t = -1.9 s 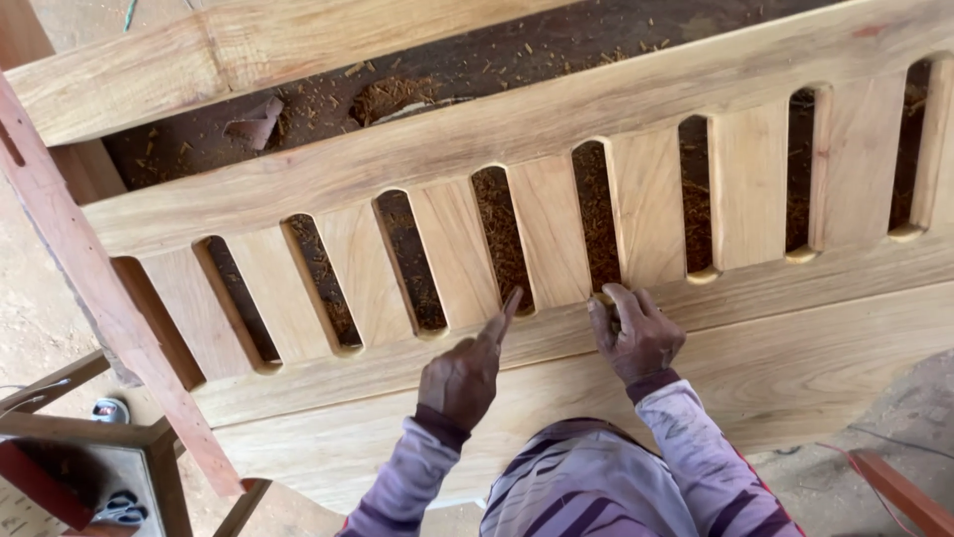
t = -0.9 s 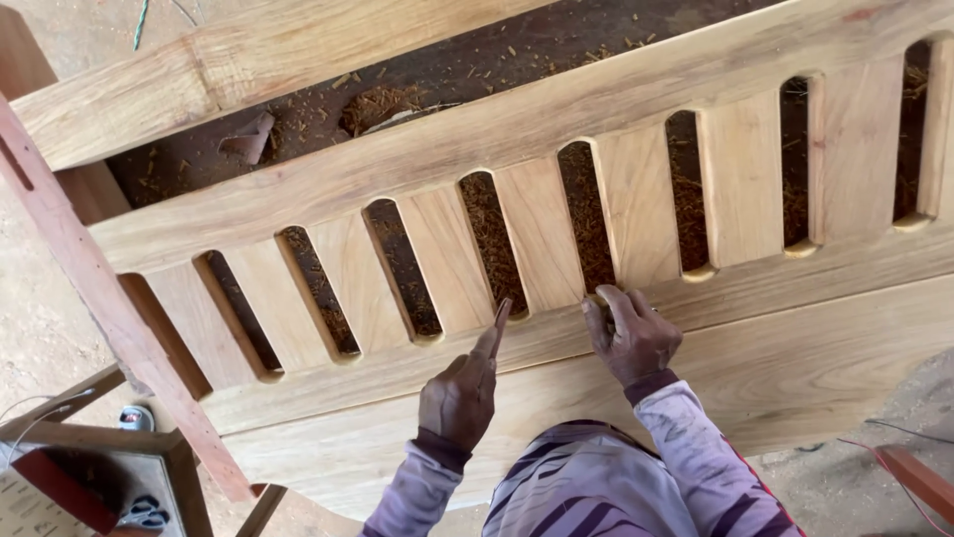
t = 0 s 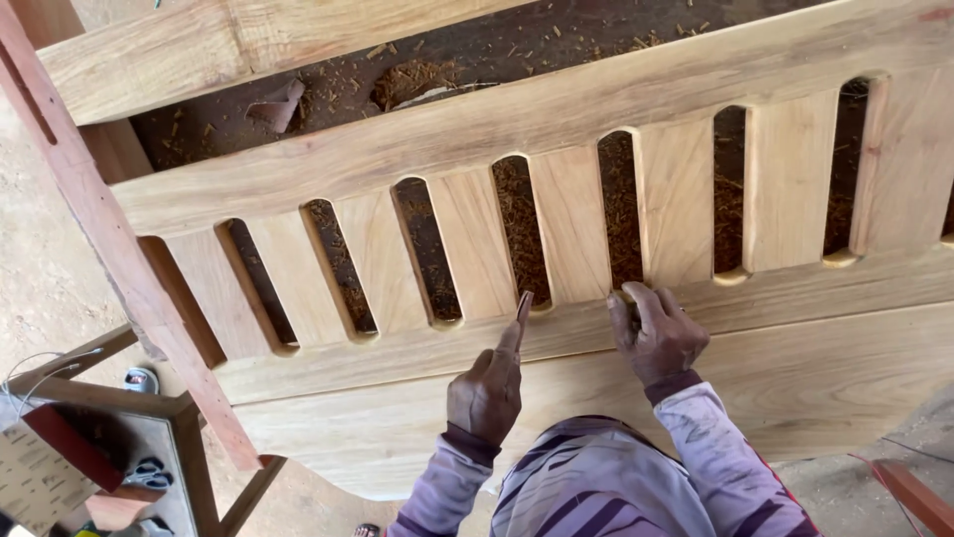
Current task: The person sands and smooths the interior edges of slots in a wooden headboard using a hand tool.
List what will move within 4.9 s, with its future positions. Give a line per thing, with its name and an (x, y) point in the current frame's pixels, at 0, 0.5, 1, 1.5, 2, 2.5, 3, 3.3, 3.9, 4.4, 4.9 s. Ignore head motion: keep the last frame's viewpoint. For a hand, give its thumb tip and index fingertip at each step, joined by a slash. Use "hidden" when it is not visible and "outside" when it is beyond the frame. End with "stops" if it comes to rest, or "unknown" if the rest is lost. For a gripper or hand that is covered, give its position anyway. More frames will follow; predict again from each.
reddish-brown sanding stick: (519, 325) (528, 347) (457, 367) (459, 334) (514, 330) (506, 324) (503, 315) (503, 315) (515, 342) (521, 347) (502, 323)
left hand: (514, 352)/(512, 316) (527, 361)/(526, 324) (457, 370)/(448, 333) (455, 342)/(445, 306) (510, 339)/(510, 305) (508, 326)/(517, 299) (489, 333)/(501, 288) (497, 337)/(511, 299) (516, 322)/(523, 292) (521, 315)/(525, 295) (497, 324)/(499, 289)
right hand: (613, 294)/(629, 283) (613, 294)/(629, 284) (526, 357)/(542, 314) (525, 350)/(533, 311) (646, 279)/(685, 247) (650, 262)/(685, 222) stops

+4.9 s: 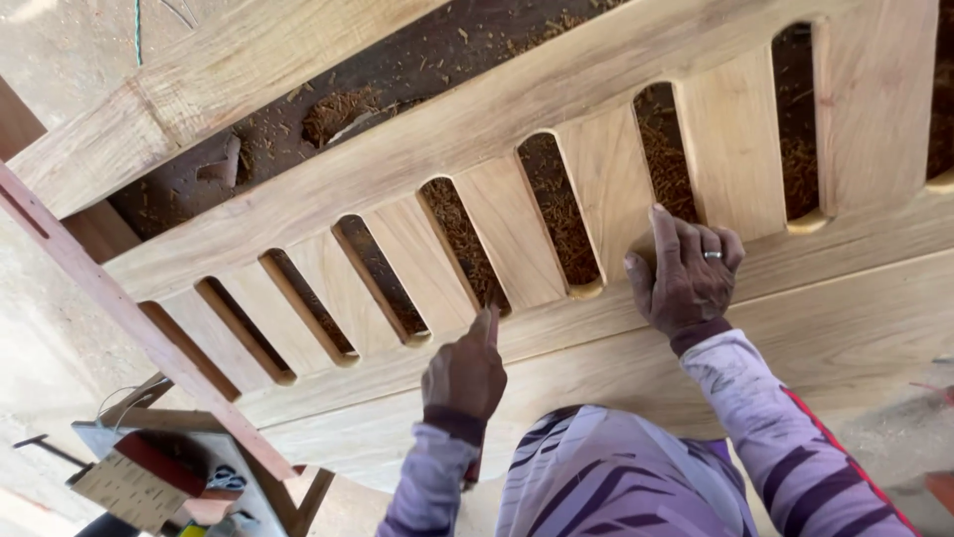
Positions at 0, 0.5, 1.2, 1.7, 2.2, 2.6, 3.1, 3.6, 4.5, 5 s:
reddish-brown sanding stick: (490, 336) (495, 326) (487, 326) (493, 331) (495, 321) (492, 327) (492, 326) (498, 334) (441, 400) (457, 401)
left hand: (484, 339)/(484, 301) (482, 362)/(491, 309) (479, 332)/(475, 301) (479, 359)/(488, 308) (479, 340)/(482, 300) (488, 363)/(483, 318) (479, 362)/(482, 316) (490, 377)/(490, 334) (477, 321)/(482, 313) (479, 324)/(480, 330)

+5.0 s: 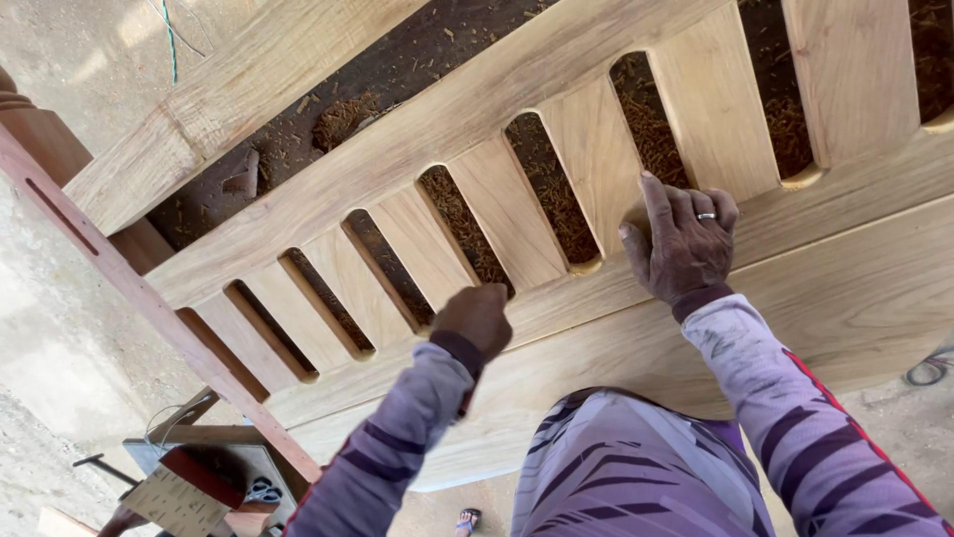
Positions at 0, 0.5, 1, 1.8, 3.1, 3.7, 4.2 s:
reddish-brown sanding stick: (470, 391) (494, 312) (495, 293) (489, 298) (456, 385) (453, 347) (447, 359)
left hand: (487, 316)/(489, 323) (483, 339)/(488, 299) (487, 319)/(493, 299) (485, 307)/(487, 296) (459, 390)/(444, 356) (451, 352)/(433, 323) (440, 354)/(418, 320)
right hand: (626, 227)/(649, 174) (624, 232)/(646, 178) (624, 231)/(646, 178) (623, 230)/(646, 178) (528, 354)/(519, 314) (551, 364)/(515, 333) (539, 356)/(518, 320)

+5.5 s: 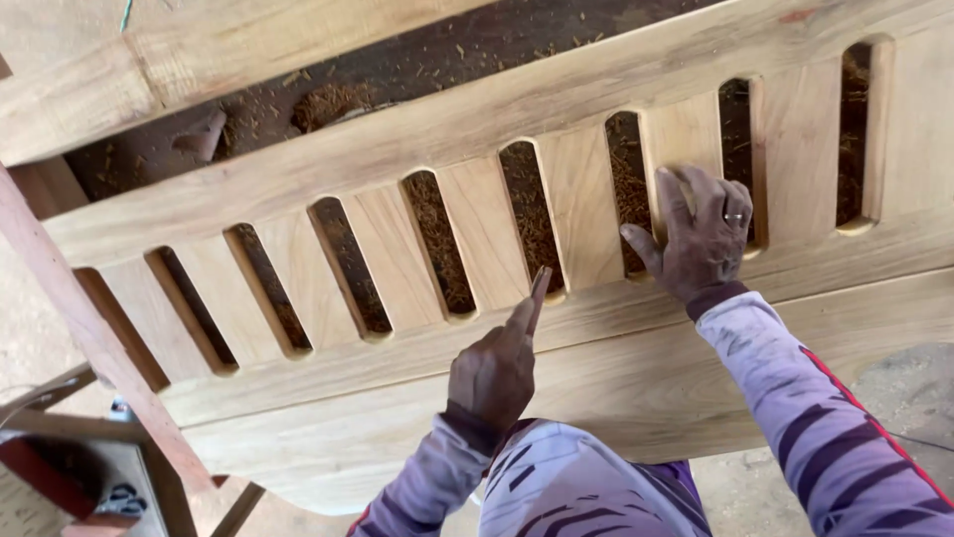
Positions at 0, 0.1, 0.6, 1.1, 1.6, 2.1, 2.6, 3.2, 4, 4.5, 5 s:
reddish-brown sanding stick: (535, 303) (543, 302) (539, 290) (538, 301) (540, 306) (540, 307) (536, 302) (545, 304) (554, 296) (549, 303) (558, 310)
left hand: (524, 333)/(531, 279) (532, 330)/(544, 282) (530, 309)/(541, 272) (528, 328)/(545, 291) (538, 335)/(544, 289) (540, 321)/(536, 290) (523, 312)/(534, 275) (526, 334)/(550, 286) (536, 352)/(562, 285) (533, 362)/(554, 288) (533, 356)/(560, 294)
right hand: (625, 226)/(665, 172) (630, 219)/(680, 168) (632, 216)/(714, 141) stops

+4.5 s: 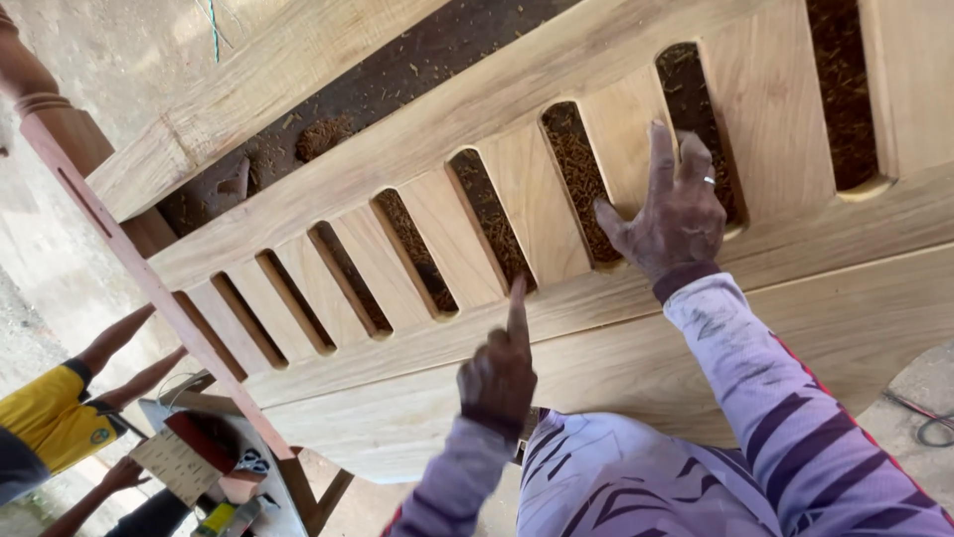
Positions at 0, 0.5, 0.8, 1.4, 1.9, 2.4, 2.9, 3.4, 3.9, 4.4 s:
reddish-brown sanding stick: (517, 298) (522, 305) (520, 306) (516, 305) (511, 294) (514, 301) (521, 296) (514, 292) (513, 278) (515, 299)
left hand: (506, 354)/(517, 284) (503, 349)/(518, 290) (500, 342)/(516, 289) (520, 309)/(525, 291) (524, 287)/(525, 278) (517, 312)/(529, 284) (509, 321)/(514, 283) (502, 316)/(505, 272) (500, 320)/(508, 269) (497, 343)/(514, 286)

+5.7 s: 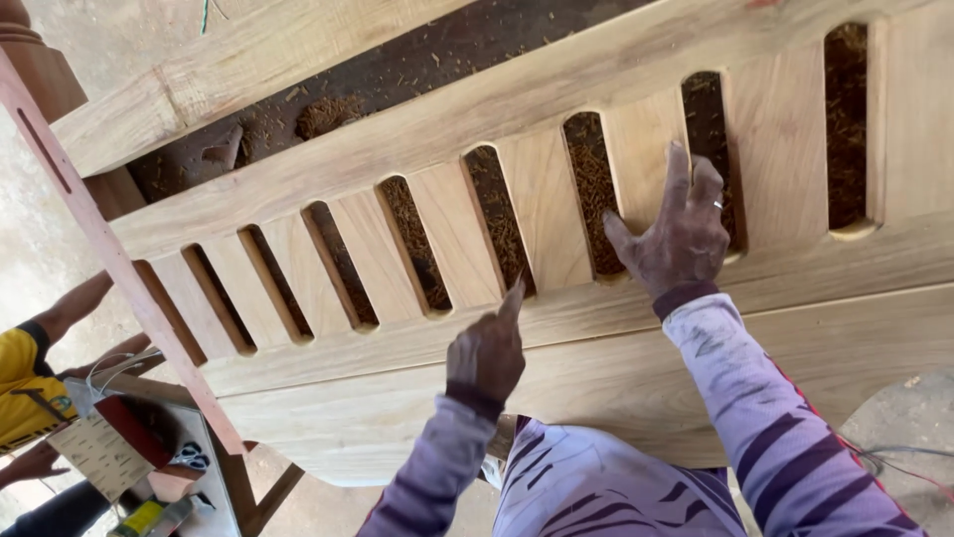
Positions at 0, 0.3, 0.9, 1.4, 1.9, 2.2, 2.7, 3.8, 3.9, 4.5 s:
reddish-brown sanding stick: (516, 297) (513, 297) (514, 300) (503, 302) (508, 296) (511, 288) (510, 302) (516, 286) (509, 289) (518, 278)
left hand: (507, 311)/(514, 275) (505, 316)/(511, 281) (506, 325)/(515, 283) (496, 321)/(504, 275) (497, 317)/(507, 282) (498, 307)/(511, 270) (500, 320)/(509, 291) (504, 305)/(514, 281) (497, 303)/(504, 284) (518, 282)/(518, 277)
right hand: (613, 214)/(682, 136) (613, 217)/(680, 141) (613, 219)/(680, 143) (610, 220)/(678, 142) (608, 223)/(674, 149) (608, 220)/(673, 144) (610, 221)/(678, 145) (625, 195)/(681, 144) (627, 192)/(683, 142) (640, 182)/(693, 132)

